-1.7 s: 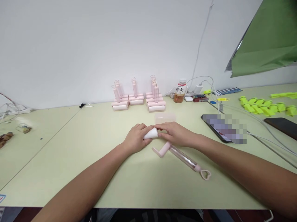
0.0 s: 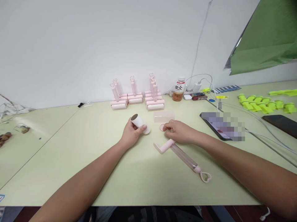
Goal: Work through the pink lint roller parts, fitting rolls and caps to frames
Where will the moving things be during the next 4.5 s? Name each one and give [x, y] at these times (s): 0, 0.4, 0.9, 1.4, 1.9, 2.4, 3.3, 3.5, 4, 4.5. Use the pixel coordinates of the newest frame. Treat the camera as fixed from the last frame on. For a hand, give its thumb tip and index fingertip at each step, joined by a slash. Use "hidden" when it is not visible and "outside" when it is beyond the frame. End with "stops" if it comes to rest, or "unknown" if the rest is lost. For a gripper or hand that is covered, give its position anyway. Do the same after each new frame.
white lint roll: [140, 124] [144, 124] [148, 125] [149, 124] [147, 124] [150, 126] [179, 110] [178, 110] [176, 111] [175, 110]
round pink end cap: hidden hidden [160, 130] [161, 128] [171, 124] [170, 126] [170, 124] [170, 125] [168, 123] [166, 121]
left hand: [147, 125]/[140, 122] [149, 125]/[144, 122] [151, 126]/[149, 122] [153, 126]/[148, 121] [153, 126]/[146, 122] [156, 129]/[151, 125] [183, 134]/[171, 136] [180, 132]/[173, 134] [178, 131]/[169, 134] [174, 131]/[166, 131]
right hand: [167, 133]/[165, 134] [164, 129]/[162, 125] [158, 132]/[152, 126] [158, 128]/[156, 126] [173, 125]/[171, 125] [167, 119]/[167, 120] [177, 109]/[178, 103] [176, 109]/[178, 103] [174, 110]/[177, 103] [174, 112]/[175, 104]

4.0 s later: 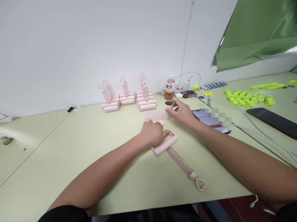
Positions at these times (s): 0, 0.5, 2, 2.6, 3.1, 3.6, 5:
pink roller frame: [166, 146] [166, 146] [166, 146] [166, 146] [166, 146] [166, 146] [159, 143]
left hand: [171, 130]/[162, 133] [167, 130]/[160, 131] [145, 118]/[145, 111] [150, 123]/[146, 112] [150, 123]/[147, 112] [156, 120]/[151, 106] [160, 149]/[157, 155]

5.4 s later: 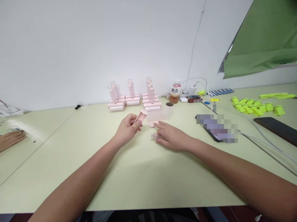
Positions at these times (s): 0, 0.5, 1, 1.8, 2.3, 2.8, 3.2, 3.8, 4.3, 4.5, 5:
pink roller frame: [139, 120] [153, 118] [161, 123] [161, 121] [160, 120] [160, 120] [157, 121] stops
clear handle tube: [155, 136] [154, 144] [152, 143] [152, 136] [154, 134] [155, 133] [154, 133] [139, 125] [164, 132] [180, 112] [172, 111]
left hand: [144, 120]/[140, 122] [148, 119]/[147, 120] [155, 125]/[153, 126] [153, 122]/[153, 121] [152, 122]/[152, 120] [152, 120]/[151, 120] [152, 131]/[150, 132] [133, 118]/[133, 128] [168, 138]/[165, 127] [159, 140]/[159, 133] [148, 146]/[149, 149]
right hand: [157, 139]/[158, 140] [156, 148]/[155, 142] [153, 147]/[155, 141] [153, 139]/[156, 134] [154, 138]/[158, 136] [156, 137]/[158, 135] [155, 138]/[158, 137] [165, 139]/[159, 144] [162, 140]/[168, 142] [173, 119]/[177, 122] [169, 117]/[172, 119]

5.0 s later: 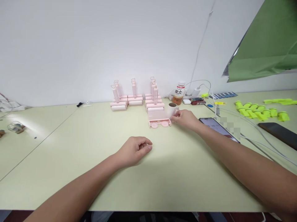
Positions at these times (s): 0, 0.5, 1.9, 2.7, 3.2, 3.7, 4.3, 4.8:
pink roller frame: hidden hidden hidden [139, 101] [116, 109] [107, 113] [116, 118] [139, 123]
clear handle with heart cap: hidden hidden hidden [129, 91] [86, 109] [82, 113] [95, 114] [121, 117]
translucent roller cover: hidden hidden hidden [141, 107] [127, 110] [137, 115] [141, 117] [138, 114]
white lint roll: hidden hidden hidden hidden [124, 110] [113, 113] [122, 119] [145, 126]
left hand: [151, 147]/[152, 150] [149, 145]/[150, 148] [132, 95]/[132, 84] [123, 84]/[122, 85] [110, 106]/[108, 101] [104, 110]/[104, 112] [113, 114]/[112, 115] [137, 123]/[136, 126]
right hand: [172, 119]/[174, 121] [179, 125]/[179, 120] [182, 123]/[181, 123] [164, 123]/[163, 116] [125, 113]/[127, 101] [135, 119]/[133, 109] [137, 121]/[136, 113] [140, 126]/[141, 120]

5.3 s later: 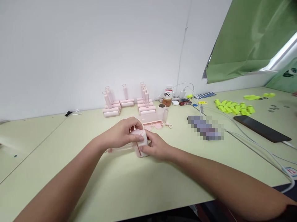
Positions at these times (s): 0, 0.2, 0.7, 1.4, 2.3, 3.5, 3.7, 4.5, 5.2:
pink roller frame: [137, 145] [137, 148] [138, 147] [131, 152] stops
clear handle with heart cap: [121, 148] [119, 155] [121, 155] [117, 157] stops
white lint roll: [143, 144] [143, 146] [143, 135] [144, 134] [142, 136] [139, 136] [136, 132] [134, 131] [111, 119]
round pink end cap: hidden hidden hidden [136, 131] [131, 134] hidden hidden [126, 138] [126, 138]
left hand: [143, 138]/[141, 133] [141, 147]/[137, 137] [138, 138]/[136, 132] [134, 136]/[141, 127] [130, 139]/[134, 132] [129, 131]/[130, 126] [129, 128]/[129, 127] [128, 126]/[126, 131] [106, 117]/[105, 119]
right hand: [140, 148]/[136, 138] [138, 151]/[136, 143] [136, 139]/[139, 133] [139, 140]/[137, 132] [138, 142]/[137, 135] [139, 140]/[135, 131] [143, 134]/[136, 129] [143, 133]/[138, 127] [143, 134]/[141, 130]

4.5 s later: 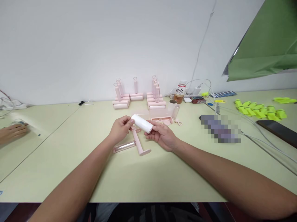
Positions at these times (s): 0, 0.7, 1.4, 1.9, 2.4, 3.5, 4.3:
pink roller frame: [138, 142] [138, 142] [138, 142] [138, 142] [141, 144] [145, 140] [141, 120]
clear handle with heart cap: [124, 147] [124, 147] [124, 147] [124, 147] [133, 145] [134, 136] [129, 120]
white lint roll: [142, 123] [120, 110] [120, 108] [122, 110] stops
round pink end cap: [138, 130] [138, 130] [138, 130] [133, 126] [136, 125] stops
round pink end cap: [151, 130] [151, 130] [139, 125] [140, 125] [143, 125] stops
left hand: [137, 119]/[134, 123] [116, 108]/[115, 110] [125, 116]/[125, 116] [132, 128]/[135, 130] [136, 148]/[129, 147] [136, 144]/[132, 143] [133, 124]/[127, 124]
right hand: [151, 127]/[146, 121] [150, 128]/[149, 124] [141, 124]/[136, 122] [145, 128]/[140, 129] [147, 133]/[146, 135] [147, 141]/[145, 138] [144, 147]/[139, 145]

